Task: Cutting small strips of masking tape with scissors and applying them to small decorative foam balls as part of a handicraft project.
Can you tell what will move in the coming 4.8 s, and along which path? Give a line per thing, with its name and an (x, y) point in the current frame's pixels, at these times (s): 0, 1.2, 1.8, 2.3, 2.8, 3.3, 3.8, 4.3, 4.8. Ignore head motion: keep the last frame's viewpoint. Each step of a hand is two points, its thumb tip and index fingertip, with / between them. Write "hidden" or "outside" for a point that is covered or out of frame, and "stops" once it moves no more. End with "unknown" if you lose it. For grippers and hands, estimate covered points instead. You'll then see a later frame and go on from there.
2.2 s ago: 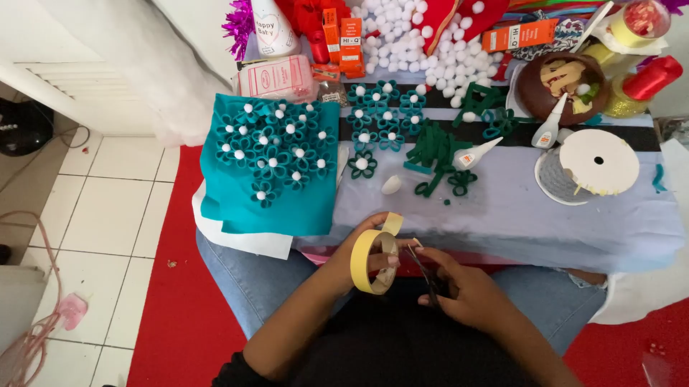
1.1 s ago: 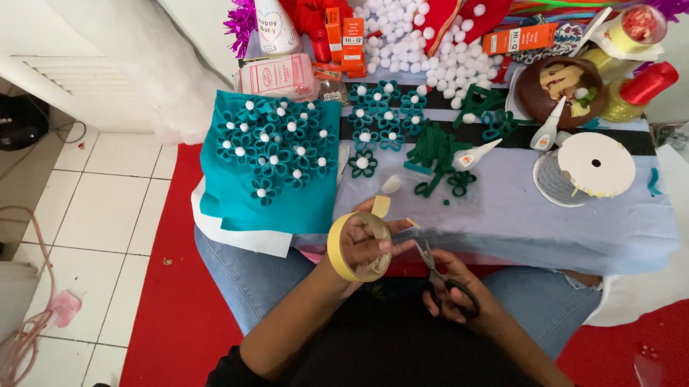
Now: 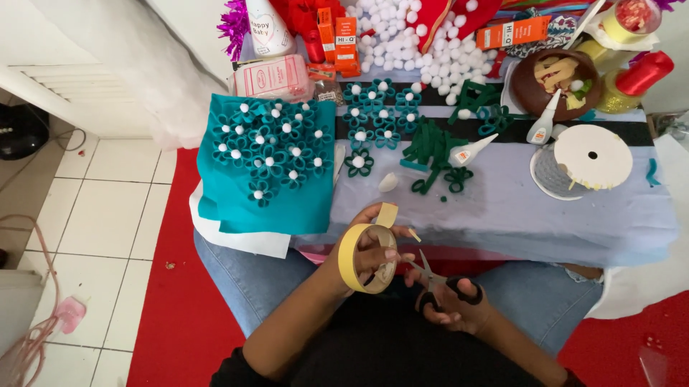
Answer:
yellow masking tape roll: (367, 258) (361, 252) (350, 242) (349, 242) (346, 238) (370, 257) (397, 278) (402, 294) (398, 283)
black-handled scissors: (438, 284) (432, 286) (438, 281) (443, 269) (424, 295) (529, 276) (462, 268) (460, 269) (455, 267)
small masking tape strips: (415, 235) (415, 231) (404, 223) (404, 227) (402, 225) (412, 243) hidden hidden hidden
left hand: (390, 255)/(392, 207) (383, 254)/(384, 206) (377, 243)/(373, 201) (378, 243)/(373, 200) (375, 241)/(370, 198) (390, 254)/(390, 211) (400, 281)/(415, 229) (399, 291)/(424, 238) (395, 282)/(416, 236)
right hand: (464, 281)/(412, 280) (456, 291)/(418, 292) (439, 304)/(422, 277) (446, 293)/(432, 263) (432, 320)/(413, 292) (496, 288)/(517, 236) (462, 293)/(450, 264) (461, 291)/(450, 269) (459, 293)/(451, 256)

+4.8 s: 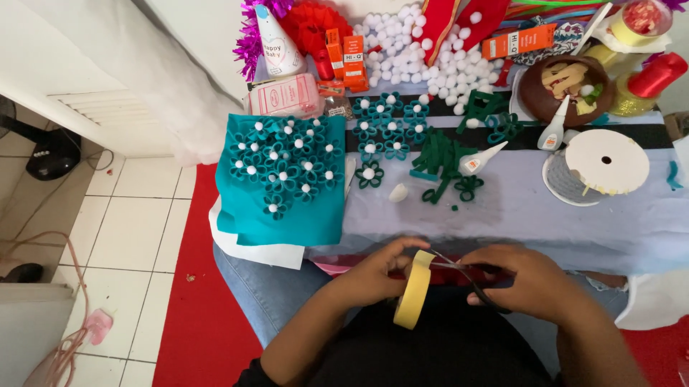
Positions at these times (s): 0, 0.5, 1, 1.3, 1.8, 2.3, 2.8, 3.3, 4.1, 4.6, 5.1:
yellow masking tape roll: (412, 293) (415, 298) (415, 298) (415, 298) (415, 299) (414, 298) (414, 296) (402, 294) (376, 267) (380, 272) (380, 271)
black-handled scissors: (470, 277) (464, 273) (462, 273) (462, 274) (463, 274) (462, 274) (463, 273) (469, 265) (452, 282) (451, 286) (451, 289)
small masking tape strips: hidden hidden hidden hidden hidden hidden hidden (425, 290) (415, 262) stops
left hand: (409, 292)/(429, 246) (412, 295)/(432, 266) (414, 297)/(431, 267) (412, 296)/(431, 267) (414, 297)/(431, 268) (411, 295)/(431, 269) (412, 295)/(431, 268) (413, 296)/(427, 263) (396, 268)/(404, 224) stops
right hand: (475, 304)/(466, 266) (466, 296)/(455, 266) (467, 296)/(453, 267) (468, 295)/(455, 268) (465, 294)/(454, 269) (467, 293)/(454, 267) (479, 287)/(456, 266) (465, 284)/(457, 259) (449, 310)/(432, 258) (448, 310)/(428, 259) (448, 311)/(426, 256)

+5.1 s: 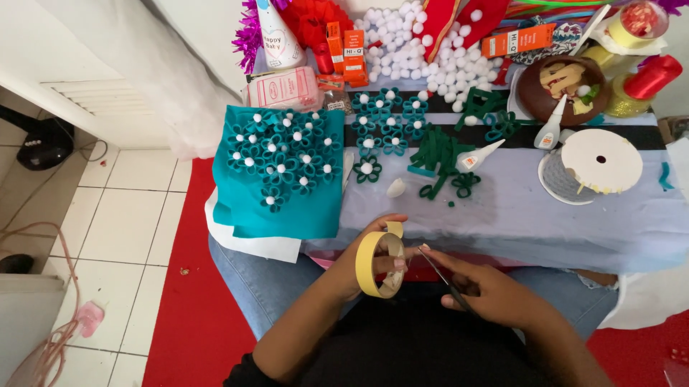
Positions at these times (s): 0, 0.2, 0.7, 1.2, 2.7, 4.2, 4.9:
yellow masking tape roll: (379, 264) (379, 264) (381, 265) (398, 280) (406, 295) (369, 261) (368, 261)
black-handled scissors: (449, 284) (449, 284) (449, 289) (462, 276) (450, 275) (451, 279) (451, 285)
small masking tape strips: (412, 258) (412, 258) (416, 257) (424, 269) hidden (420, 256) (423, 259)
left hand: (398, 264)/(404, 218) (399, 262)/(404, 217) (401, 262)/(407, 221) (404, 279)/(419, 233) (401, 295)/(425, 263) (385, 270)/(398, 225) (385, 271)/(399, 225)
right hand: (445, 305)/(424, 251) (445, 306)/(423, 250) (449, 310)/(427, 249) (461, 302)/(450, 266) (452, 298)/(442, 265) (447, 308)/(433, 251) (449, 317)/(428, 258)

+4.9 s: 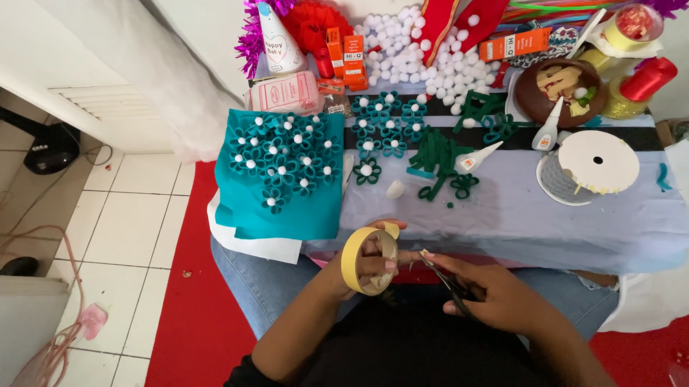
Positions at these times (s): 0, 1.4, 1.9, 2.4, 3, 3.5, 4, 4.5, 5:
yellow masking tape roll: (368, 260) (372, 261) (373, 262) (374, 262) (372, 257) (371, 256) (362, 250) (362, 244) (423, 260)
black-handled scissors: (451, 284) (458, 287) (455, 288) (455, 288) (453, 291) (473, 286) (508, 222) (491, 231) (468, 260)
small masking tape strips: (423, 258) (424, 261) (425, 262) (425, 263) (425, 259) (424, 255) (419, 252) (420, 239) (419, 232)
left hand: (385, 270)/(398, 224) (387, 271)/(405, 230) (391, 270)/(407, 231) (392, 269)/(407, 232) (389, 266)/(406, 225) (385, 267)/(403, 226) (383, 260)/(395, 224) (386, 251)/(394, 212) (404, 248)/(406, 219)
right hand: (450, 316)/(428, 256) (451, 313)/(430, 254) (447, 314)/(425, 260) (448, 314)/(424, 260) (448, 314)/(424, 254) (463, 313)/(445, 248) (498, 234)/(510, 207) (483, 249)/(484, 211) (446, 287)/(463, 245)

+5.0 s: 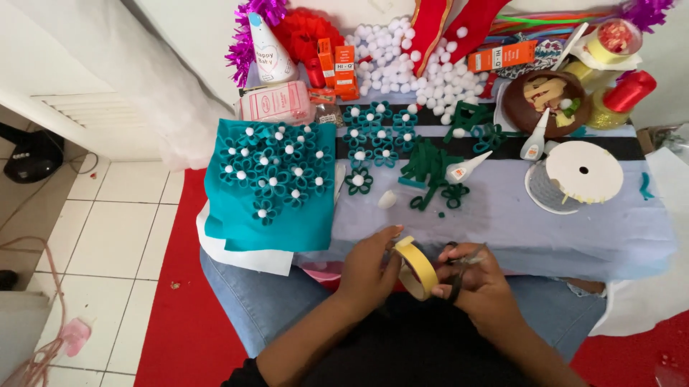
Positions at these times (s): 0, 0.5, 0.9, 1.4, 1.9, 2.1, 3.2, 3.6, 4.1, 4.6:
yellow masking tape roll: (416, 270) (501, 209) stops
black-handled scissors: (459, 269) (508, 225) (458, 247) (434, 274) (442, 291) (421, 287) (398, 283) stops
small masking tape strips: (411, 242) (411, 236) (415, 241) (405, 235) (388, 228) (388, 212) (391, 217) stops
left hand: (396, 257)/(398, 229) (390, 250)/(388, 215) (395, 255)/(395, 223) (393, 256)/(388, 226) (382, 244)/(371, 213) (384, 235)/(368, 211) (390, 238)/(370, 213) stops
right hand: (438, 296)/(454, 254) (500, 244)/(500, 215) (445, 263)/(454, 228) (426, 290)/(424, 258) (437, 315)/(428, 288) (413, 317)/(409, 289) (391, 296)/(387, 285) stops

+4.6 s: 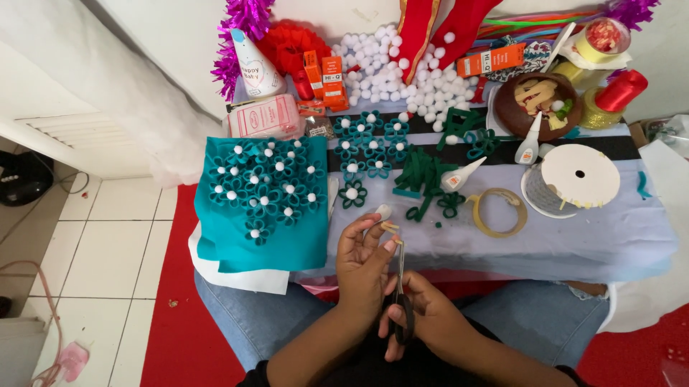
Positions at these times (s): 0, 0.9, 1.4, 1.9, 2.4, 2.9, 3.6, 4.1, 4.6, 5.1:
black-handled scissors: (401, 293) (401, 293) (401, 291) (402, 291) (403, 291) (434, 276) (438, 290) (439, 296) (476, 294) (475, 308)
small masking tape strips: (390, 227) (388, 226) (389, 227) (390, 227) (391, 227) (403, 235) (408, 244) (410, 245) (412, 253) (415, 288)
left hand: (390, 248)/(372, 222) (389, 246)/(369, 222) (392, 247)/(373, 223) (393, 248)/(374, 223) (394, 248)/(375, 224) (386, 244)/(381, 218) (403, 267)/(403, 226) (405, 267)/(405, 226) (399, 267)/(403, 228) (406, 272)/(415, 242)
right hand: (393, 304)/(387, 292) (393, 304)/(387, 293) (394, 301)/(388, 291) (395, 298)/(388, 290) (395, 300)/(389, 290) (423, 302)/(421, 263) (453, 307)/(432, 275) (456, 315)/(432, 284) (475, 315)/(461, 279) (485, 330)/(453, 298)

